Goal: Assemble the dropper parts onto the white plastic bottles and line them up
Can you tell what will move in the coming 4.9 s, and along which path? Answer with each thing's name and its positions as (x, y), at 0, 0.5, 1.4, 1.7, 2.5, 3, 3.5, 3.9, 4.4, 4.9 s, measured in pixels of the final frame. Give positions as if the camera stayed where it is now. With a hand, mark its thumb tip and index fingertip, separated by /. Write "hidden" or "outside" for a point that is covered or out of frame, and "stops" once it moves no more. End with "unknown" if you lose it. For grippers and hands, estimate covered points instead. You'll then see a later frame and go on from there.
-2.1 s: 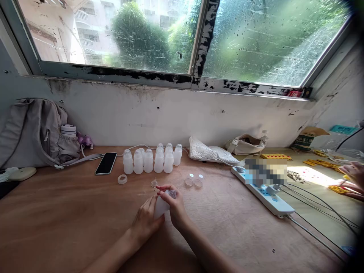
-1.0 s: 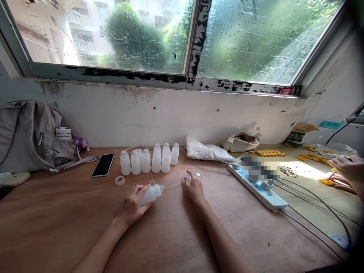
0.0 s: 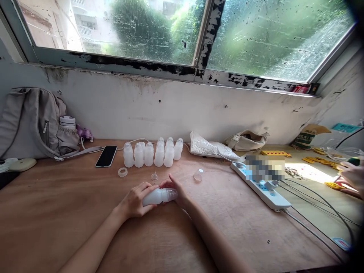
white plastic bottle: (156, 197) (157, 200) (162, 196) (153, 188) (152, 191) (151, 188) (150, 122) (152, 143) stops
clear plastic cap: (172, 194) (172, 198) (176, 191) (159, 180) (153, 178) (152, 174) (148, 109) hidden hidden hidden
left hand: (154, 205)/(160, 187) (155, 208)/(160, 191) (161, 205)/(163, 185) (158, 195)/(150, 182) (156, 176)/(153, 170) (155, 177)/(152, 172) (152, 108)/(147, 106) (157, 137)/(154, 135) (157, 139)/(153, 135) (132, 164)/(130, 157)
right hand: (170, 173)/(161, 186) (168, 175)/(164, 190) (178, 171)/(170, 175) (179, 171)/(172, 172) (178, 173)/(176, 174) (178, 173)/(176, 174) (179, 173)/(176, 174) (178, 173)/(176, 174) (177, 174)/(174, 174) (167, 178)/(165, 180)

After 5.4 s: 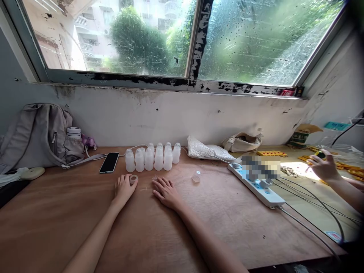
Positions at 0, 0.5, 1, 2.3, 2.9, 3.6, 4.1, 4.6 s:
white screw collar ring: (133, 179) (151, 183) (151, 180) (158, 188) (158, 186) (158, 188) stops
clear dropper nipple: (159, 177) (163, 175) (161, 183) (159, 188) stops
left hand: (136, 180)/(133, 177) (154, 186)/(152, 178) (148, 176)/(153, 179) (158, 184)/(159, 184) (159, 190)/(158, 184) (159, 191)/(159, 186) (158, 187)/(159, 187) (158, 185)/(158, 187)
right hand: (154, 192)/(152, 181) (162, 184)/(161, 173) (161, 187)/(161, 183) (161, 183)/(161, 187) (160, 189)/(160, 185) (160, 190)/(161, 188) (161, 186)/(160, 187) (160, 186)/(160, 186)

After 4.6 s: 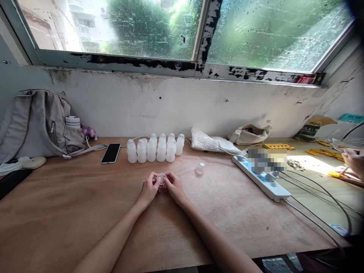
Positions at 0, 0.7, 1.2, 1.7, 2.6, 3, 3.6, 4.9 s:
white screw collar ring: (162, 180) (161, 182) (162, 182) (162, 183) (162, 181) (159, 177) (156, 183) (154, 183)
left hand: (161, 177)/(161, 179) (162, 177)/(160, 181) (162, 178)/(161, 181) (162, 179)/(162, 180) (162, 178)/(161, 180) (159, 174)/(159, 174) (155, 175)/(158, 182) (154, 173)/(157, 181)
right hand: (164, 177)/(163, 178) (163, 177)/(163, 179) (163, 178)/(163, 180) (163, 177)/(161, 178) (163, 177)/(162, 179) (163, 178)/(160, 175) (159, 185)/(157, 190) (158, 188)/(161, 194)

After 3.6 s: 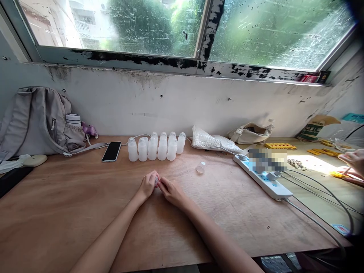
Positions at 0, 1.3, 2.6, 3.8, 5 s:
white screw collar ring: (156, 181) (155, 181) (156, 172) (164, 172) (165, 172)
clear dropper nipple: (157, 181) (156, 181) (157, 168) (164, 172) (165, 172)
left hand: (155, 174)/(159, 181) (155, 172)/(158, 180) (159, 174)/(155, 169) (150, 137)/(148, 137) (149, 142)/(146, 139)
right hand: (159, 184)/(158, 188) (159, 186)/(161, 193) (170, 171)/(169, 171) (164, 176)/(164, 170) (165, 177)/(164, 170)

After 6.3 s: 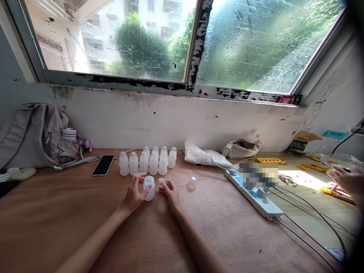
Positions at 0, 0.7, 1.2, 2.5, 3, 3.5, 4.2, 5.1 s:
white screw collar ring: (162, 182) (159, 182) (158, 183) (160, 187) (155, 182) (150, 178) (158, 186) (166, 192)
clear dropper nipple: (163, 183) (163, 180) (162, 182) (164, 186) (159, 178) (154, 175) (162, 183) (161, 183)
white plastic bottle: (149, 189) (148, 190) (147, 191) (149, 193) (145, 189) (141, 186) (150, 194) (160, 199)
left hand: (150, 186)/(146, 174) (149, 195)/(147, 186) (148, 196)/(147, 186) (151, 200)/(149, 187) (148, 194)/(145, 184) (146, 190)/(142, 182) (154, 199)/(151, 185) (156, 205)/(160, 190)
right hand: (163, 182)/(163, 182) (161, 184)/(161, 178) (160, 187)/(159, 180) (166, 182)/(165, 199) (163, 186)/(159, 184) (168, 184)/(163, 176) (160, 187)/(159, 181) (162, 185)/(163, 181)

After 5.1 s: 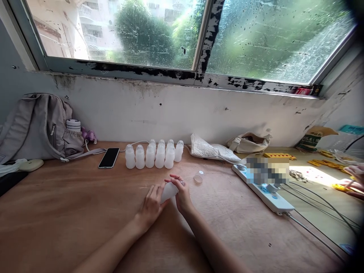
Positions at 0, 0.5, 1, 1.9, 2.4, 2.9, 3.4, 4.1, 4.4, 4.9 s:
white screw collar ring: (175, 186) (164, 179) (164, 181) (166, 183) (167, 184) (170, 195) (170, 194) (172, 195) (172, 193) (174, 179)
white plastic bottle: (168, 193) (157, 185) (156, 186) (158, 187) (159, 188) (160, 197) (159, 198) (162, 198) (162, 197) (165, 188)
clear plastic cap: (198, 177) (201, 174) (181, 173) (173, 181) (173, 183) (177, 193) (176, 194) (177, 193) (178, 192) (177, 178)
left hand: (165, 198)/(168, 184) (158, 191)/(156, 178) (158, 192)/(155, 179) (158, 194)/(158, 181) (158, 195)/(159, 182) (159, 206)/(163, 188) (160, 206)/(164, 189) (161, 205)/(164, 189) (161, 204)/(164, 188) (165, 197)/(162, 178)
right hand: (171, 179)/(171, 175) (197, 172)/(204, 168) (184, 173)/(184, 166) (175, 176)/(175, 179) (175, 176)/(181, 186) (175, 178)/(168, 190) (173, 182)/(166, 189) (174, 182)/(168, 186) (176, 179)/(170, 186) (183, 172)/(171, 176)

